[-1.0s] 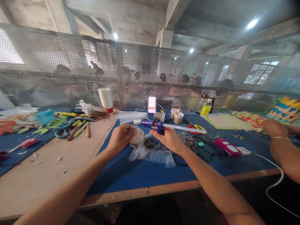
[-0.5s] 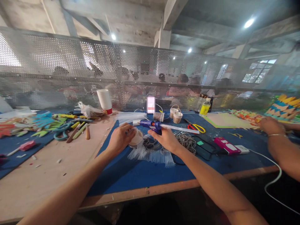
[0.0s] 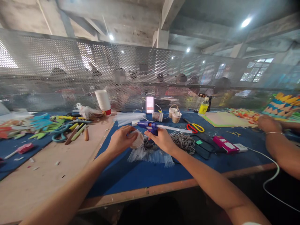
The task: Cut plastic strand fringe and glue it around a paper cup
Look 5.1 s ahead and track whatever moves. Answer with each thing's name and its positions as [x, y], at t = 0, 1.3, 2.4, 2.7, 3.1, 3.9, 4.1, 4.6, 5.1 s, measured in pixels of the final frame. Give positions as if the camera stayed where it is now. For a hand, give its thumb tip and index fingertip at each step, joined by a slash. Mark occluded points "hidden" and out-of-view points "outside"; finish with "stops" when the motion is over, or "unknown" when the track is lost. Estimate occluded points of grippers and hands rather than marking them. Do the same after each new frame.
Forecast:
blue hot glue gun: [150, 126] [152, 124] [152, 124] [151, 128] [151, 131] [145, 136] stops
left hand: [136, 133]/[137, 132] [133, 132]/[133, 134] [132, 133]/[134, 132] [131, 133]/[133, 131] stops
right hand: [146, 132]/[146, 130] [147, 130]/[148, 133] [147, 131]/[148, 130] [147, 134]/[148, 131] [148, 137]/[152, 137] [148, 140]/[151, 136] [148, 139]/[152, 136] [149, 138]/[154, 136] [150, 137]/[155, 136]

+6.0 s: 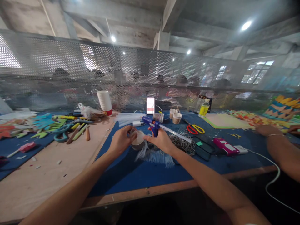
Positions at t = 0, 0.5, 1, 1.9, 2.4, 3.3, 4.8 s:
small paper cup: [138, 139] [138, 139] [137, 136] [134, 130] [137, 133] [137, 134] [136, 131]
clear plastic fringe strip: [154, 156] [154, 156] [154, 156] [149, 150] stops
left hand: [135, 134]/[136, 132] [137, 132]/[133, 127] unknown
right hand: [144, 137]/[148, 130] [148, 130]/[149, 130] [150, 129]/[150, 131] [148, 135]/[148, 132] [150, 133]/[149, 131] stops

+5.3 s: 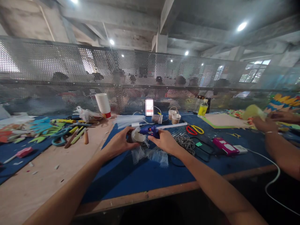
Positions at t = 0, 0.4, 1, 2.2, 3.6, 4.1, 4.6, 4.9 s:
blue hot glue gun: [151, 131] [152, 130] [153, 130] [160, 130] [159, 133] stops
right hand: [149, 136]/[150, 134] [150, 136]/[153, 134] [151, 135]/[154, 133] [163, 135]/[164, 130] [176, 132]/[175, 132] [179, 133]/[178, 133] [178, 134]/[178, 134] [179, 126]/[178, 127]

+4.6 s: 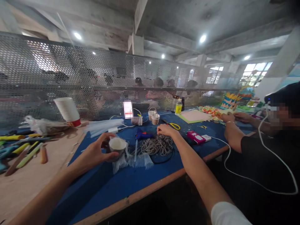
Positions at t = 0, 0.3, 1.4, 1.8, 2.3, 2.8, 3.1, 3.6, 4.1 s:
small paper cup: [117, 146] [116, 145] [123, 154] [123, 154] [123, 153] [123, 154] [123, 153] [122, 151] [121, 150]
clear plastic fringe strip: [131, 161] [131, 162] [132, 169] [131, 169] [131, 168] [131, 169] [131, 168] [132, 164] [132, 164]
teal craft knife: hidden hidden [91, 148] [91, 148] [90, 147] [109, 122] [121, 120] [141, 118] [141, 124]
left hand: [118, 152]/[115, 137] [117, 152]/[115, 137] [122, 166]/[124, 145] [122, 167]/[124, 145] [122, 167]/[124, 144] [122, 167]/[124, 145] [122, 165]/[124, 145] [122, 161]/[122, 142] [120, 159]/[121, 141]
right hand: [158, 133]/[158, 134] [159, 126]/[158, 127] [99, 143]/[96, 143] [97, 143]/[96, 143] [97, 147]/[95, 145] [106, 118]/[108, 119] [120, 116]/[122, 114] [139, 122]/[137, 118] [136, 125]/[133, 127]

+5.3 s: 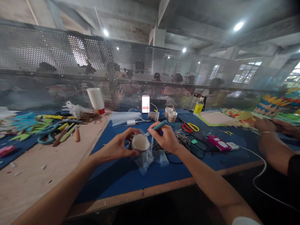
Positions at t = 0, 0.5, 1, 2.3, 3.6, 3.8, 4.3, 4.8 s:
small paper cup: [140, 144] [140, 143] [140, 143] [139, 140] [138, 136] [138, 136] [139, 136] [140, 141]
clear plastic fringe strip: [149, 159] [149, 158] [149, 158] [150, 158] [150, 152] [150, 151] [151, 153] [153, 155]
teal craft knife: [157, 128] [152, 131] [155, 128] [156, 120] hidden hidden hidden hidden
left hand: [139, 152]/[140, 134] [139, 151]/[141, 133] [139, 151]/[141, 133] [138, 149]/[139, 128] [140, 144]/[137, 122] [139, 143]/[136, 121] [141, 143]/[139, 125] [140, 138]/[141, 131]
right hand: [150, 130]/[149, 133] [147, 136]/[145, 137] [148, 131]/[147, 133] [154, 124]/[156, 128] [145, 129]/[147, 130] [144, 130]/[148, 131] [146, 132]/[148, 131] [148, 133]/[145, 133]

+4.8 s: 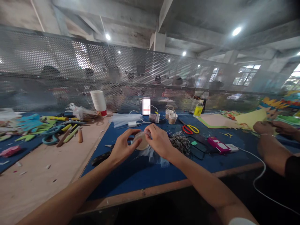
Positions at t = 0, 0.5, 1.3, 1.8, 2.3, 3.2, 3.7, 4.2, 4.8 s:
blue hot glue gun: [166, 134] [166, 134] [166, 134] [166, 134] [166, 134] [166, 134] [166, 134] [166, 134] [157, 132]
small paper cup: [141, 142] [139, 146] [138, 146] [138, 146] [139, 145] [136, 144] [133, 140] [133, 138] [131, 138]
clear plastic fringe strip: [154, 156] [154, 157] [153, 158] [153, 158] [153, 157] [152, 156] [152, 157] [150, 152] [149, 152]
left hand: [141, 139]/[142, 132] [139, 139]/[139, 137] [137, 138]/[138, 138] [138, 138]/[137, 139] [136, 139]/[138, 137] [135, 135]/[135, 136] [130, 132]/[132, 133] [130, 131]/[131, 130] [130, 131]/[130, 131]
right hand: [149, 134]/[146, 134] [146, 137]/[143, 137] [145, 137]/[143, 137] [146, 138]/[144, 137] [146, 137]/[144, 137] [140, 137]/[143, 136] [137, 144]/[136, 142] [155, 124]/[154, 125] [161, 135]/[163, 133]

